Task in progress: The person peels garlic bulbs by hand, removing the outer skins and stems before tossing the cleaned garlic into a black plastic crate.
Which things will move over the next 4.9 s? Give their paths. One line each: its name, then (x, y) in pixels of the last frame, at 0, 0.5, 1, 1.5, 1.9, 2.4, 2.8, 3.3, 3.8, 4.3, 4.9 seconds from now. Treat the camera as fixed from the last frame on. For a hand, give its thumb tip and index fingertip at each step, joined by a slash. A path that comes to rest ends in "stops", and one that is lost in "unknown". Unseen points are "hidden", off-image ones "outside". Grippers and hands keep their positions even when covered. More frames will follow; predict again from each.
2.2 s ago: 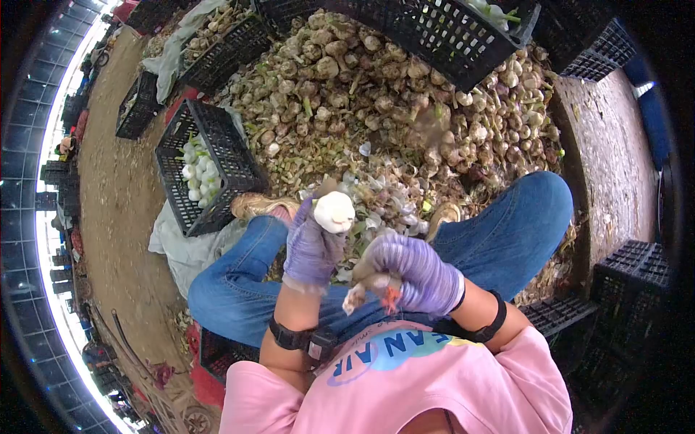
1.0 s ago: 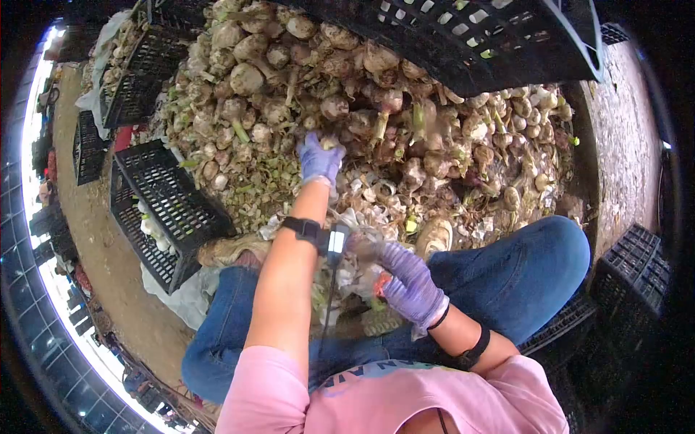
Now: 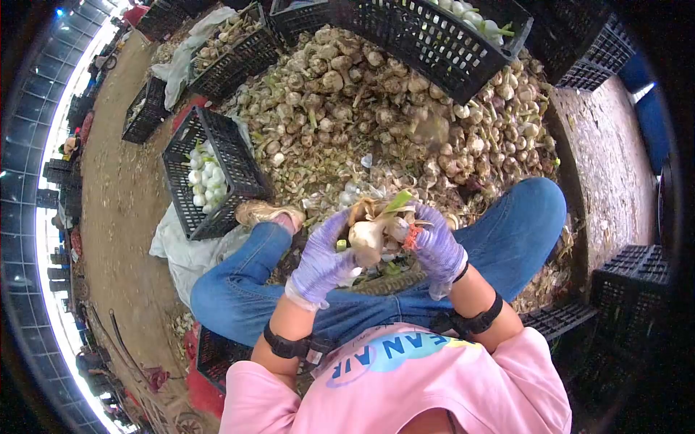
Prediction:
peeled white garlic bulb: (352, 269) (359, 267) (368, 271) (355, 263) (357, 259) (346, 253) (362, 259) (361, 266) (359, 273) (353, 269) (349, 257)
garlic bulb with long green stem: (367, 235) (370, 234) (371, 230) (376, 240) (373, 229) (373, 216) (374, 216) (373, 233) (369, 231) (367, 239) (373, 215)
left hand: (367, 255)/(364, 211) (368, 249)/(359, 205) (394, 263)/(362, 206) (363, 228)/(373, 217) (368, 229)/(370, 207) (361, 235)/(354, 212) (380, 233)/(365, 199) (380, 254)/(366, 211) (381, 257)/(366, 213) (364, 240)/(371, 220) (363, 234)/(356, 219)
right hand: (390, 225)/(383, 214) (397, 226)/(387, 209) (392, 226)/(387, 215) (400, 225)/(378, 220) (439, 206)/(392, 217) (437, 190)/(413, 190) (389, 226)/(383, 205) (386, 220)/(383, 214) (392, 232)/(384, 222) (408, 233)/(382, 234) (428, 199)/(405, 205)

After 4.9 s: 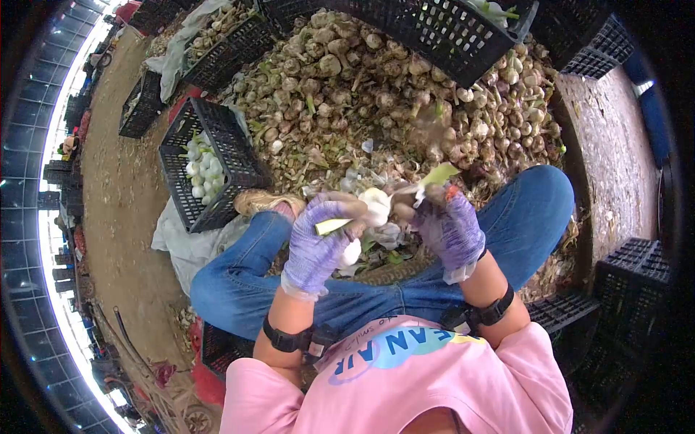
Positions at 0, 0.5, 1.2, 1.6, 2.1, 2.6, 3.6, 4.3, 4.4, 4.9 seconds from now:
peeled white garlic bulb: (349, 253) (339, 255) (348, 231) outside hidden hidden hidden hidden hidden hidden
garlic bulb with long green stem: (374, 207) (349, 197) (352, 182) outside hidden hidden hidden hidden hidden hidden
garlic bulb with green stem: hidden hidden hidden hidden hidden (372, 129) (358, 227) (363, 218) (364, 220) (358, 219)
left hand: (363, 228)/(355, 212) (316, 203)/(332, 186) (329, 180)/(334, 179) outside (378, 98)/(370, 87) (386, 134)/(371, 116) (375, 248)/(357, 202) (330, 203)/(357, 195) (366, 224)/(362, 193) (348, 234)/(360, 184)
right hand: (432, 190)/(407, 196) (409, 220)/(425, 173) (394, 220)/(401, 186) (399, 206)/(400, 192) (404, 183)/(397, 175) (404, 176)/(400, 168) (384, 220)/(374, 208) (400, 226)/(391, 208) (393, 226)/(384, 204) (442, 197)/(391, 199)

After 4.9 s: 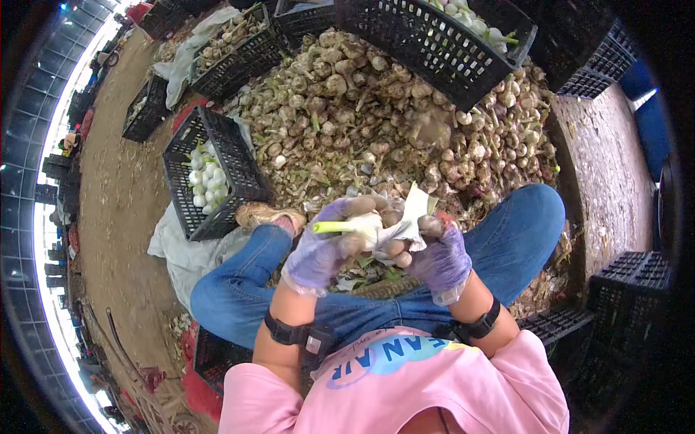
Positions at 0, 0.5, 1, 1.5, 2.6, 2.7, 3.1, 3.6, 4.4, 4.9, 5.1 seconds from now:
garlic bulb with green stem: (366, 230) (353, 235) (366, 229) (346, 214) (380, 195) (381, 192) hidden hidden hidden hidden hidden
garlic bulb with thin stem: hidden hidden hidden hidden hidden hidden hidden (370, 153) (357, 234) (352, 241) (358, 240)
left hand: (358, 243)/(368, 199) (335, 229)/(345, 217) (379, 243)/(368, 233) (314, 206)/(334, 194) (365, 176)/(374, 181) (368, 173)/(376, 181) (361, 39)/(375, 36) (376, 160)/(364, 145) (369, 272)/(352, 214) (356, 270)/(355, 219) (369, 272)/(359, 219)
right hand: (443, 212)/(396, 213) (462, 184)/(444, 178) (381, 244)/(384, 228) (411, 212)/(406, 212) (398, 195)/(396, 178) (397, 192)/(397, 182) (399, 192)/(397, 188) (410, 179)/(406, 172) (386, 231)/(375, 215) (386, 237)/(375, 224) (385, 233)/(376, 218)

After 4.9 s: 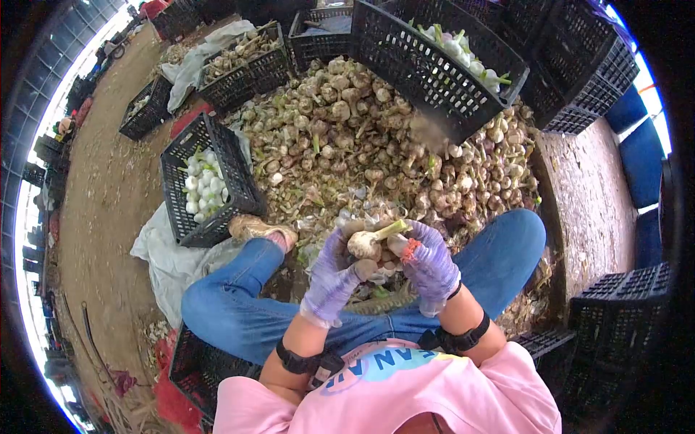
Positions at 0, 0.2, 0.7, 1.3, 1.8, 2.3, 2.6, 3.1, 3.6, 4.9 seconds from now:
left hand: (370, 269)/(366, 227) (381, 271)/(371, 226) (382, 265)/(365, 225) (389, 262)/(368, 225) (338, 224)/(377, 233) (371, 252)/(361, 231) (366, 254)/(366, 227) (389, 271)/(368, 232) (378, 266)/(369, 229) (386, 253)/(368, 222)
right hand: (395, 242)/(382, 233) (395, 238)/(384, 227) (396, 240)/(381, 226) (392, 247)/(383, 228) (393, 246)/(387, 227) (401, 240)/(384, 230) (435, 219)/(414, 217) (402, 246)/(396, 227) (405, 254)/(392, 237) (392, 245)/(395, 237)

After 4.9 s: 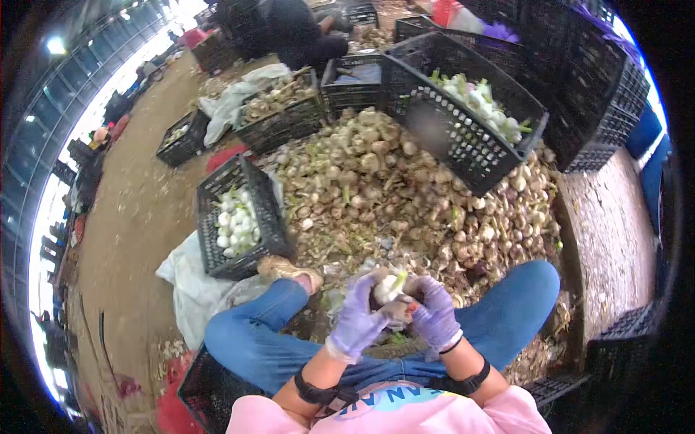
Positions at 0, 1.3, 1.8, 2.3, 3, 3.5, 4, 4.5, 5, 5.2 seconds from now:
garlic bulb with thin stem: (387, 290) (392, 295) (381, 271) (393, 278) (392, 282) (464, 101) hidden hidden hidden hidden
large garlic bulb with thick stem: (399, 226) (399, 226) (399, 226) (399, 226) (399, 226) (399, 226) (400, 221) (409, 216) (388, 285) (385, 295)
left hand: (399, 304)/(386, 276) (378, 293)/(375, 278) (360, 268)/(367, 261) (398, 295)/(391, 284) (382, 289)/(377, 278) (407, 120)/(409, 101) (400, 223)/(397, 215) (419, 221)/(402, 205) (400, 312)/(389, 263) (384, 317)/(386, 275)
right hand: (405, 298)/(410, 291) (438, 276)/(436, 265) (410, 302)/(412, 278) (404, 294)/(410, 283) (429, 270)/(426, 272) (413, 280)/(411, 274) (419, 262)/(413, 260) (420, 261)/(419, 251) (413, 284)/(408, 279) (411, 292)/(404, 284)

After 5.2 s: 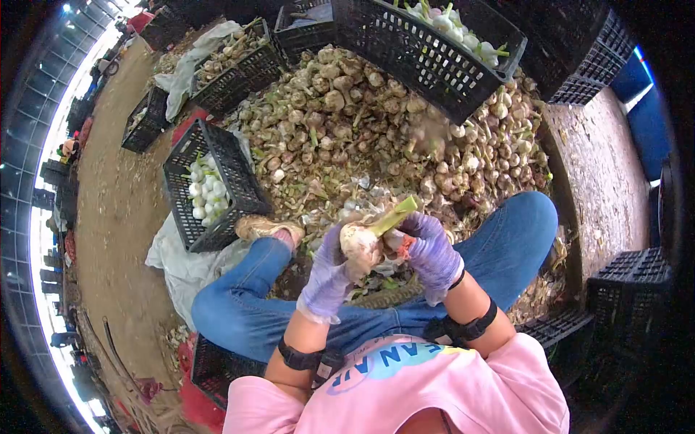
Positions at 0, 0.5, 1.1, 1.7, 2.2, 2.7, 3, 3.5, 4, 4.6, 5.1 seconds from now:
large garlic bulb with thick stem: (361, 243) (362, 247) (367, 251) (363, 255) (364, 236) (348, 233) (321, 210) (197, 166) hidden hidden hidden
brown-skinned garlic bulb: hidden hidden hidden hidden hidden hidden hidden hidden (308, 121) (375, 221) (366, 240)
left hand: (361, 270)/(360, 219) (348, 265)/(369, 226) (342, 255)/(372, 236) (344, 231)/(364, 217) (369, 247)/(359, 211) (333, 260)/(328, 229) (300, 227)/(303, 199) (246, 154)/(244, 153) (317, 121)/(299, 116) (389, 244)/(374, 201) (374, 262)/(365, 221)
right hand: (389, 237)/(381, 228) (389, 238)/(383, 233) (395, 244)/(388, 238) (404, 246)/(384, 242) (428, 221)/(390, 218) (488, 183)/(483, 166) (409, 232)/(408, 214) (379, 235)/(369, 226) (386, 216)/(382, 204) (388, 215)/(386, 205) (395, 241)/(386, 230)

